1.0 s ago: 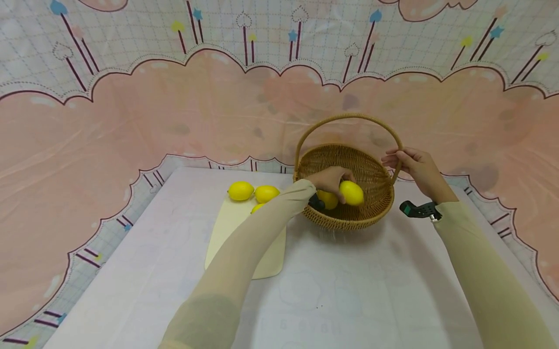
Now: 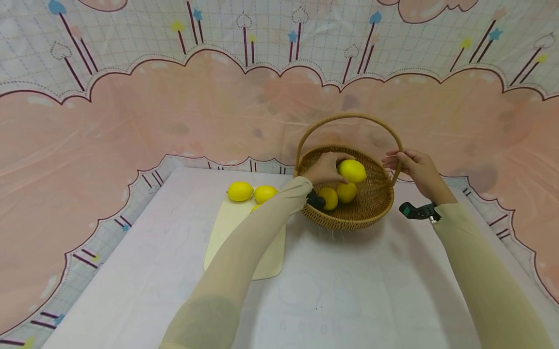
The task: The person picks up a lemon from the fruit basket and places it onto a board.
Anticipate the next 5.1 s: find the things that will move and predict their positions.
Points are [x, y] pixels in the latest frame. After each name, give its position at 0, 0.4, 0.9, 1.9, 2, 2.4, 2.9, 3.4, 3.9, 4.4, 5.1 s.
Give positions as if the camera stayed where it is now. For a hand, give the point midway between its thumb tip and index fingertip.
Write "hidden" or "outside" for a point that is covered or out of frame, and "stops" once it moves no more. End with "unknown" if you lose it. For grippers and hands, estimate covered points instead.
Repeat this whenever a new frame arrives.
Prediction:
yellow lemon: [352, 172] [350, 162] [337, 161] [283, 177] [277, 178] [253, 183] [238, 188] [233, 197] [233, 206] stops
left hand: [347, 171] [345, 164] [331, 160] [277, 177] [270, 178] [247, 181] [231, 187] [227, 198] [227, 204] [227, 208] [226, 209]

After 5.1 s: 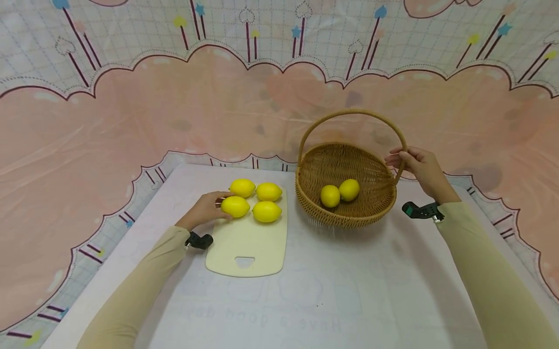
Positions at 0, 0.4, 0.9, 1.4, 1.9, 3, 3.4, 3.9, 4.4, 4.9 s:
left hand: [228, 205] [231, 204] [233, 204] [231, 203] [231, 203] [229, 201] [229, 195] [246, 183] [279, 172] [315, 168]

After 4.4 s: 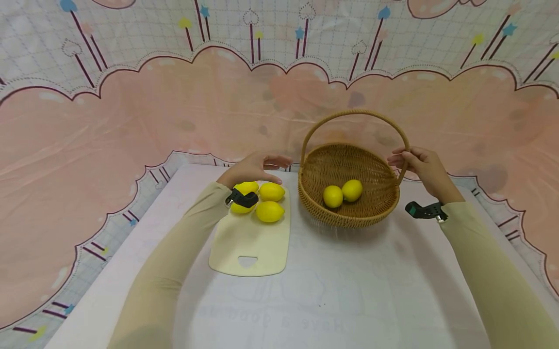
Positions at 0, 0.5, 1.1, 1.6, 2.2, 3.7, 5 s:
yellow lemon: [333, 197] [333, 197] [333, 197] [333, 197] [334, 197] [339, 204] [340, 206]
left hand: [282, 172] [318, 169] [340, 172] [340, 180] [339, 186] [331, 198] [335, 202]

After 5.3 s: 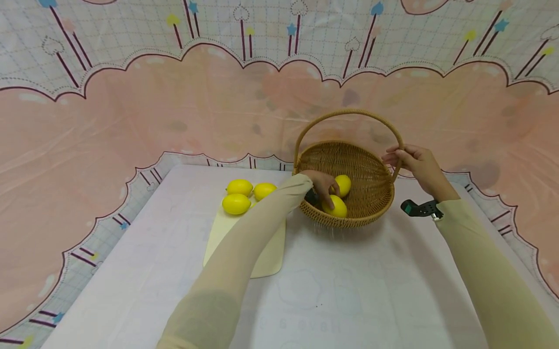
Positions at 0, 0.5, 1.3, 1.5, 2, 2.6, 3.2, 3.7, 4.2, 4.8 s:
yellow lemon: [335, 207] [334, 207] [337, 206] [337, 206] [336, 207] [335, 206] [347, 190] [352, 173] [350, 161] [329, 161]
left hand: [331, 203] [326, 207] [332, 203] [332, 203] [329, 205] [329, 205] [340, 191] [345, 173] [343, 161] [322, 160]

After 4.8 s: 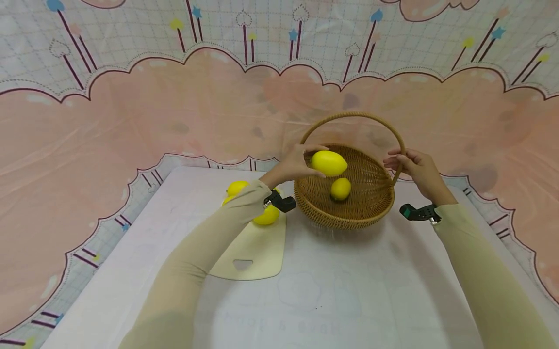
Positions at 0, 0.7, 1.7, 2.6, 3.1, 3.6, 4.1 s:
yellow lemon: [329, 164] [288, 182] [269, 218] [265, 236] [259, 238] [260, 237] [265, 235]
left hand: [322, 163] [281, 181] [261, 217] [260, 236] [252, 236] [251, 236] [257, 235]

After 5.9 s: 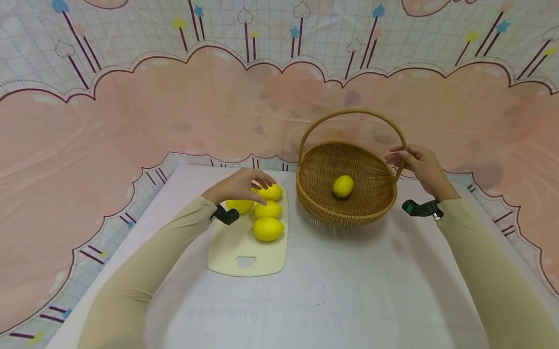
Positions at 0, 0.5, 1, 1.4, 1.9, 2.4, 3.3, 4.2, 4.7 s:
left hand: [266, 194] [289, 171] [322, 162] [334, 166] [344, 170] [342, 177] [340, 184] [339, 188] [340, 189]

